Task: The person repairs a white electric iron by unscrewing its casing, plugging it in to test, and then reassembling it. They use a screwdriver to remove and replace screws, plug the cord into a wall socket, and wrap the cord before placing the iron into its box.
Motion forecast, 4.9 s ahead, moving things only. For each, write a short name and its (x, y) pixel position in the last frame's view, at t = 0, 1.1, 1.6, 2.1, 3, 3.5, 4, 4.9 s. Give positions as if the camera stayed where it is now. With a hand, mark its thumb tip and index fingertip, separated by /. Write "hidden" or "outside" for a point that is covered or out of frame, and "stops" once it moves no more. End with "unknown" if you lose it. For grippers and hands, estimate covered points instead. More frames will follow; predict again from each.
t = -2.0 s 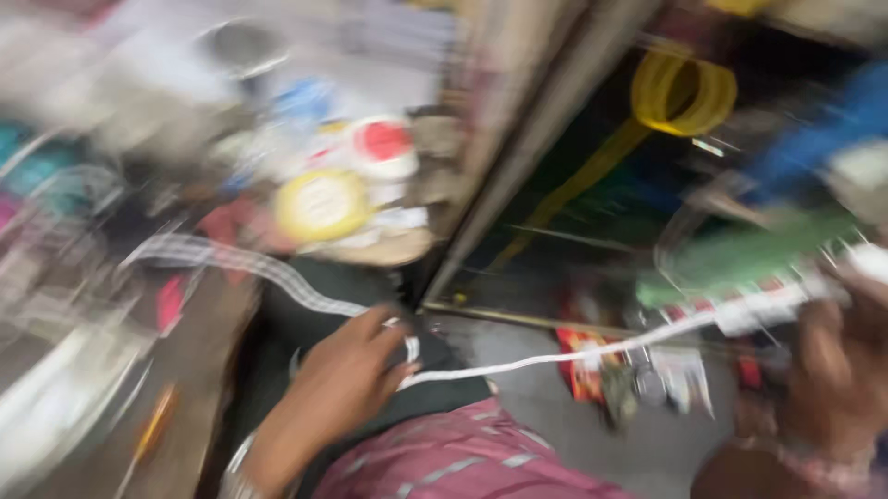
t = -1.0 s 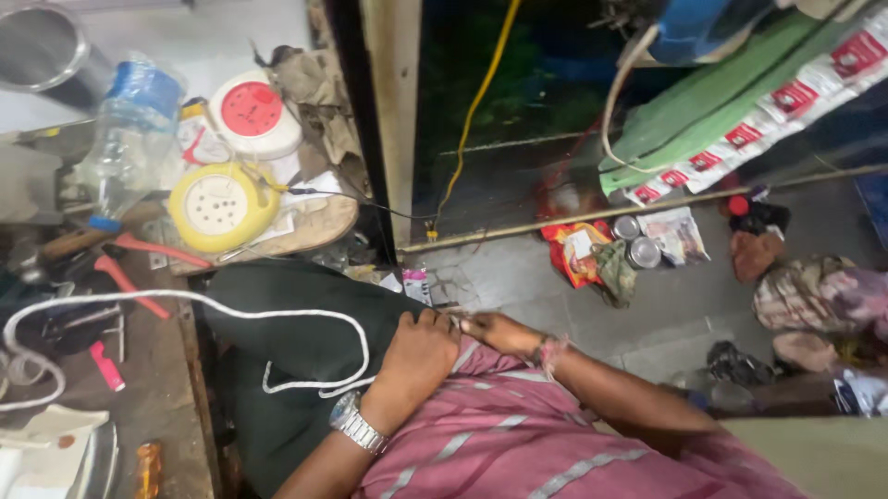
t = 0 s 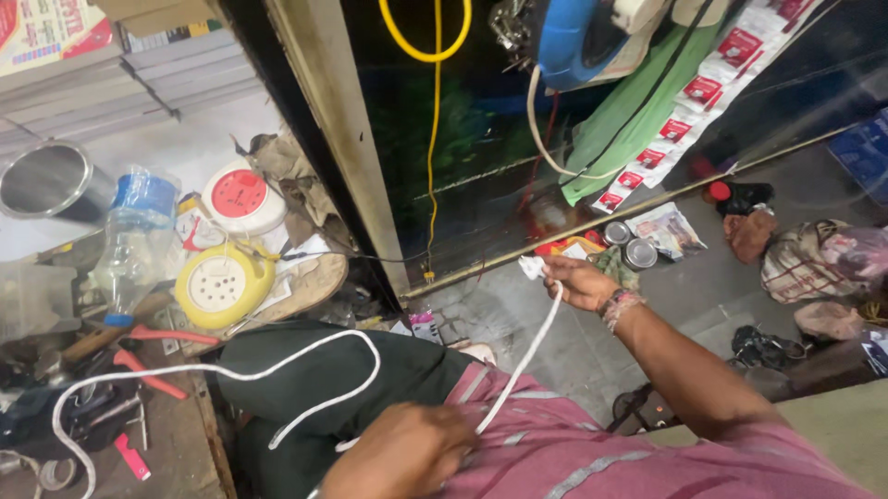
white power cord with plug: (347, 333) (357, 322) (356, 325) (343, 322) (342, 320) (345, 316) (343, 315) (354, 274)
left hand: (449, 459)/(462, 447) (326, 433)/(334, 421) (419, 417)/(418, 376) (396, 351)/(392, 354) (401, 347)/(393, 351) (407, 350)/(397, 349) (423, 373)/(418, 357) (294, 412)/(283, 408)
right hand: (544, 268)/(534, 259) outside (615, 29)/outside (472, 336)/(469, 326) (529, 186)/(537, 170) (562, 128)/(596, 112) outside (394, 230)/(396, 210)

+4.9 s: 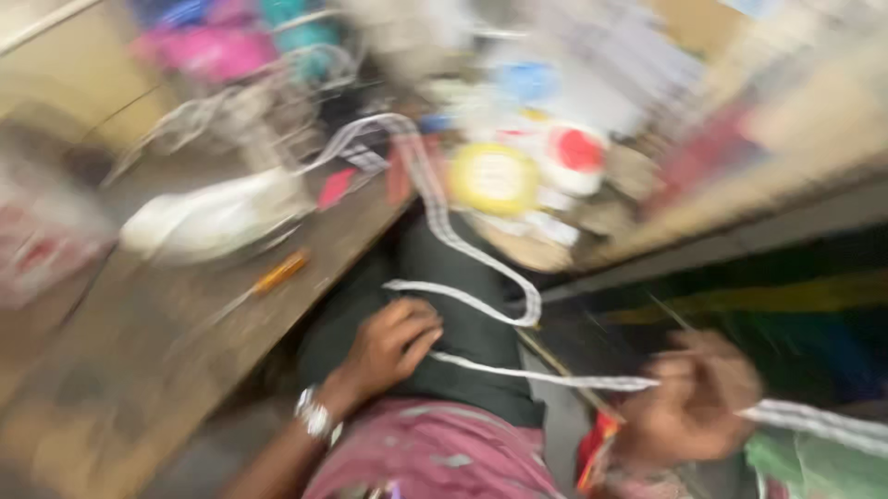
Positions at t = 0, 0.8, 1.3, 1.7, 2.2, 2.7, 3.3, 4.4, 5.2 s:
white electric iron: (219, 218) (242, 178) (261, 176) (266, 177) (279, 172) (291, 172) (298, 170) (289, 172) (264, 163)
white power cord with plug: (520, 284) (515, 210) stops
left hand: (434, 334)/(434, 323) (178, 214)/(170, 160) (199, 208)/(190, 160) (189, 202)/(199, 154) (258, 217)/(207, 153) (259, 207)/(220, 153) (263, 176)/(218, 172) (205, 179)/(212, 165) (407, 322)/(395, 304)
right hand: (690, 364)/(718, 360) (410, 348)/(397, 341) (423, 335)/(409, 333) (429, 329)/(416, 331) (434, 333)/(420, 329) (443, 333)/(429, 329) (451, 329)/(436, 325) (452, 327)/(439, 325) (525, 304)/(507, 287)

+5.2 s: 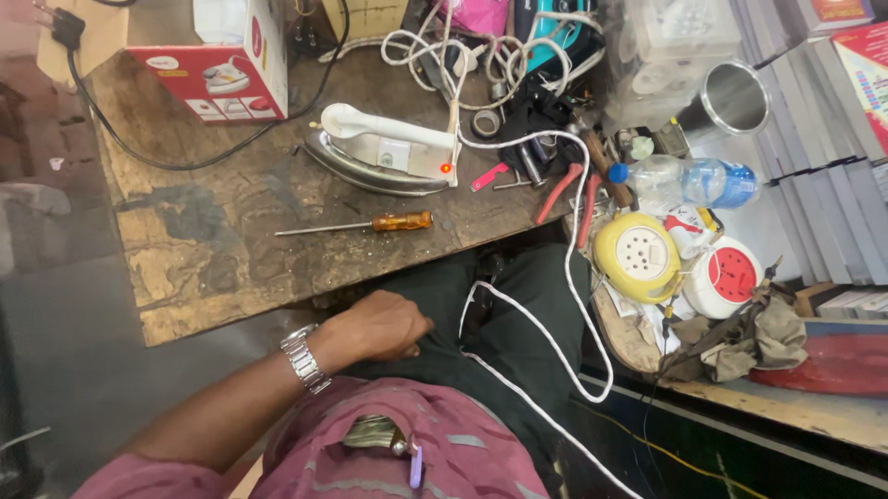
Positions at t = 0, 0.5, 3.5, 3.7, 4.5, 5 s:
white electric iron: (386, 151) (386, 151) (398, 132) (395, 126) (406, 87) (406, 87)
white power cord with plug: (580, 302) (580, 302) (599, 288) (599, 278) (580, 234) (580, 217)
left hand: (414, 357)/(414, 333) (414, 360)/(418, 337) (438, 124)/(435, 105) (442, 109)/(435, 102) outside outside
right hand: (530, 437)/(523, 408) (558, 414)/(557, 383) outside (642, 430)/(657, 391) (492, 249)/(491, 240) (497, 227)/(497, 216)

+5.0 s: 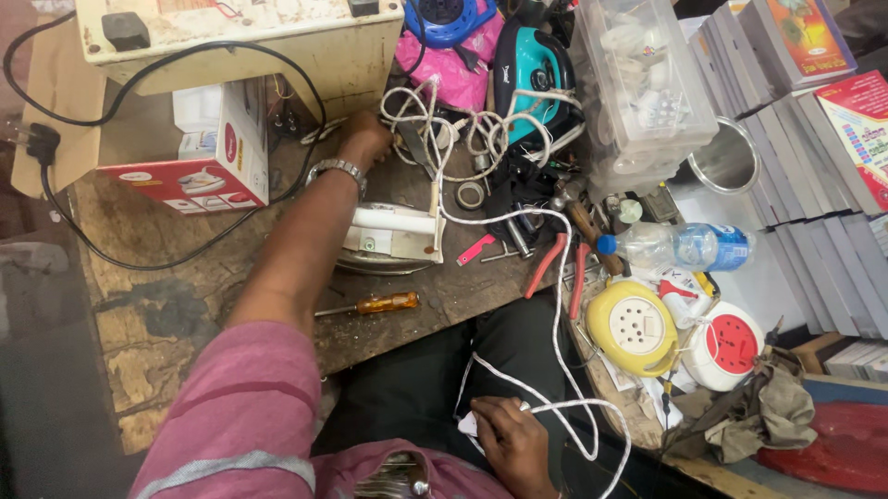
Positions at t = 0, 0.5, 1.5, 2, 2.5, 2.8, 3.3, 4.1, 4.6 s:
white electric iron: (388, 237) (388, 237) (388, 237) (374, 245) (372, 244) (370, 242) stops
small gold-striped metal plate: hidden hidden (394, 296) (374, 264) (371, 256) (367, 254) (364, 254) (368, 253) (371, 247)
left hand: (397, 136)/(392, 146) (414, 124)/(410, 118) (388, 280)/(398, 270) (347, 232)/(355, 229) (360, 260)/(371, 230) (352, 256)/(369, 228) (348, 237)/(355, 228) (360, 247)/(361, 207) (353, 247)/(357, 220)
right hand: (477, 413)/(476, 403) (480, 413)/(479, 404) (416, 294)/(417, 277) (391, 273)/(388, 270) (378, 252)/(379, 257) (384, 272)/(381, 264) (362, 280)/(368, 249) (367, 277)/(385, 249) (384, 242)/(381, 253)

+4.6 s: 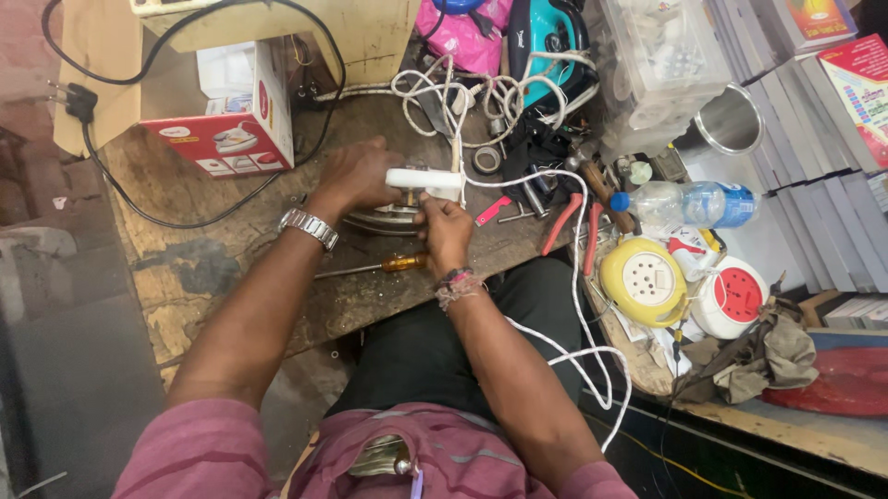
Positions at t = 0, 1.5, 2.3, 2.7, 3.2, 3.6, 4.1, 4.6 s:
white electric iron: (402, 195) (409, 194) (405, 196) (404, 179) (406, 175) (402, 175) (402, 185) (402, 184)
small gold-striped metal plate: (412, 198) (407, 196) (404, 198) (407, 182) (406, 177) (403, 178) (403, 188) (399, 187)
right hand: (423, 195)/(420, 205) (422, 215)/(423, 206) (413, 218)/(413, 211) (416, 203)/(420, 197) (416, 189)/(419, 188) (411, 184)/(418, 190) (417, 212)/(417, 197) (532, 171)/(532, 168)

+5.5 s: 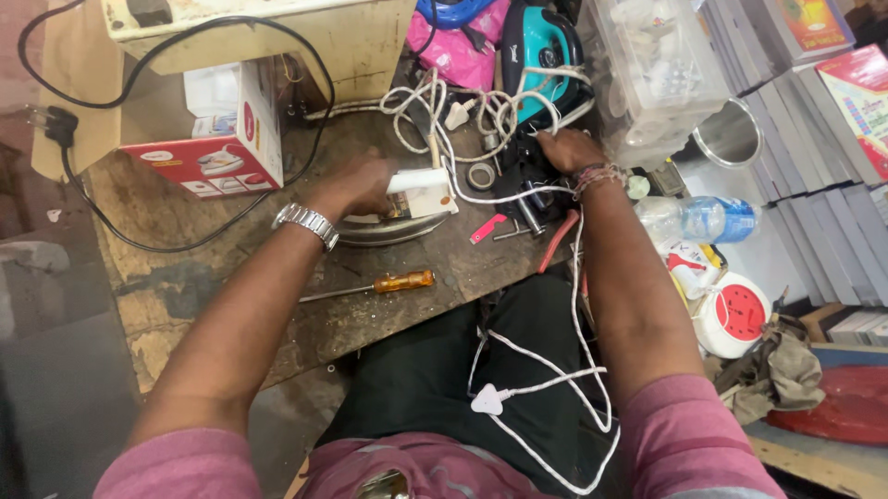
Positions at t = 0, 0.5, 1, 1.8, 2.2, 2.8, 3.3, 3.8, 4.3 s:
green-handled screwdriver: hidden hidden hidden (513, 172) (457, 212) (438, 213) (434, 211) (440, 218) (336, 287)
right hand: (535, 129)/(551, 144) (531, 127)/(557, 142) (545, 137)/(556, 145) (500, 193)/(531, 155) (458, 208)/(467, 204) (440, 203)/(451, 201) (430, 203)/(443, 202) (428, 214)/(437, 214) (342, 281)/(331, 284)

